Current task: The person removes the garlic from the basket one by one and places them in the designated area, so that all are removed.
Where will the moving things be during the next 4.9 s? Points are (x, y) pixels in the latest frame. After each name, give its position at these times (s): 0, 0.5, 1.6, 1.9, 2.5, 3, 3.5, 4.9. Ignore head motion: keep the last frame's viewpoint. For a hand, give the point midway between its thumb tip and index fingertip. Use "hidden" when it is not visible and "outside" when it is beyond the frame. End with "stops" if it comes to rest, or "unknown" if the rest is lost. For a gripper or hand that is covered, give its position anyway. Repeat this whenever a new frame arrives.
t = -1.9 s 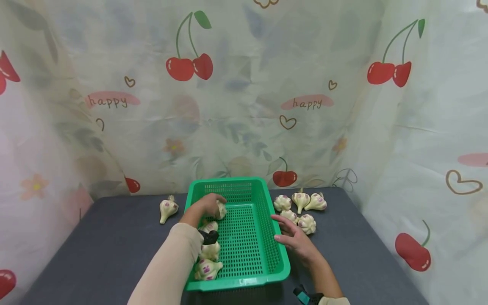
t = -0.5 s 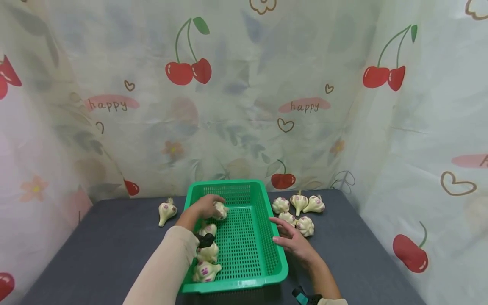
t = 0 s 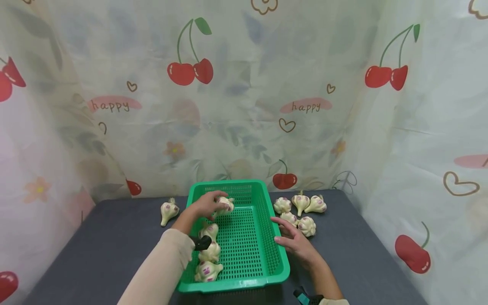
white garlic bulb: (224, 205) (226, 201) (182, 180) (167, 182) (152, 205) (149, 212) stops
left hand: (229, 198) (229, 193) (182, 175) (166, 177) (151, 197) (149, 205) (148, 204) (150, 209)

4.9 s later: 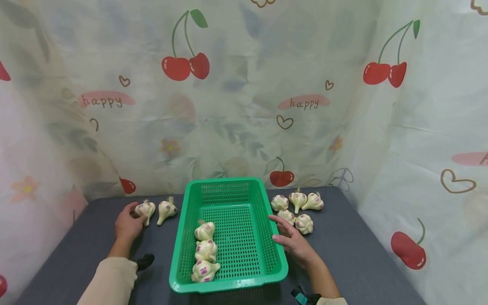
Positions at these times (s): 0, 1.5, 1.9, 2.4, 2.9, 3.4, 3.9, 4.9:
white garlic bulb: (205, 230) (205, 230) (205, 230) (205, 230) (205, 230) (205, 230) (210, 232) (216, 221)
left hand: (145, 208) (192, 179) (209, 186) (226, 195) (232, 205) (227, 213) (223, 224) (222, 215)

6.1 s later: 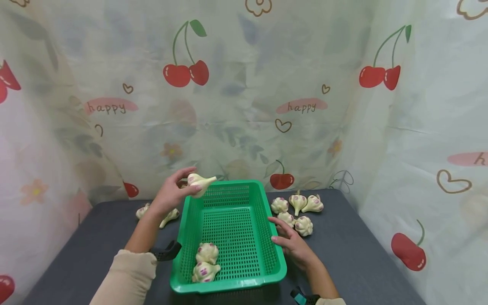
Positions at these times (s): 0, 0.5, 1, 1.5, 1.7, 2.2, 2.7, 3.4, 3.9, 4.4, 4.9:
white garlic bulb: (197, 184) (165, 176) (141, 185) (126, 201) (123, 208) (118, 221) stops
left hand: (202, 176) (167, 169) (145, 178) (131, 195) (127, 201) (122, 214) (122, 219) (126, 218) (125, 219) (122, 217) (149, 199)

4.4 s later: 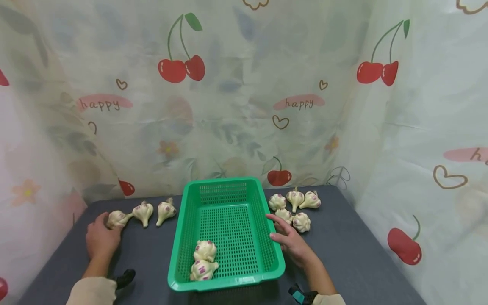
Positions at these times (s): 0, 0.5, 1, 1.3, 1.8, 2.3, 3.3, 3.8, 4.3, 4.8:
white garlic bulb: (205, 251) (205, 251) (205, 251) (205, 251) (205, 251) (205, 251) (217, 252) (221, 253) (222, 241) (219, 232)
left hand: (118, 216) (145, 197) (179, 206) (193, 206) (212, 209) (226, 227) (231, 243) (229, 248) (228, 236) (227, 225)

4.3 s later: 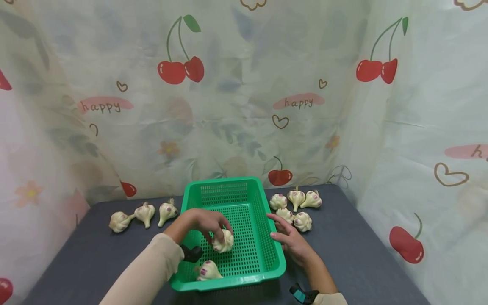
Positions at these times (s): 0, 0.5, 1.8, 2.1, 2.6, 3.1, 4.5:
white garlic bulb: (223, 241) (220, 232) (180, 198) (164, 197) (153, 213) (154, 227) (153, 231)
left hand: (229, 236) (228, 225) (185, 195) (169, 194) (158, 207) (160, 221) (155, 226)

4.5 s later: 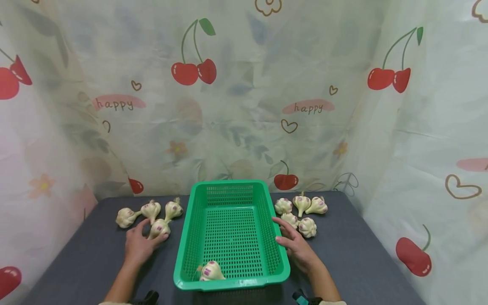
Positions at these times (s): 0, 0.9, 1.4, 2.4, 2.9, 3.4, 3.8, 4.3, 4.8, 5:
white garlic bulb: (211, 271) (211, 271) (211, 271) (211, 271) (213, 271) (214, 270) (218, 268) (219, 264) (215, 249) (212, 245)
left hand: (161, 223) (202, 209) (222, 230) (228, 260) (227, 265) (225, 266) (229, 263) (227, 258) (220, 242) (217, 238)

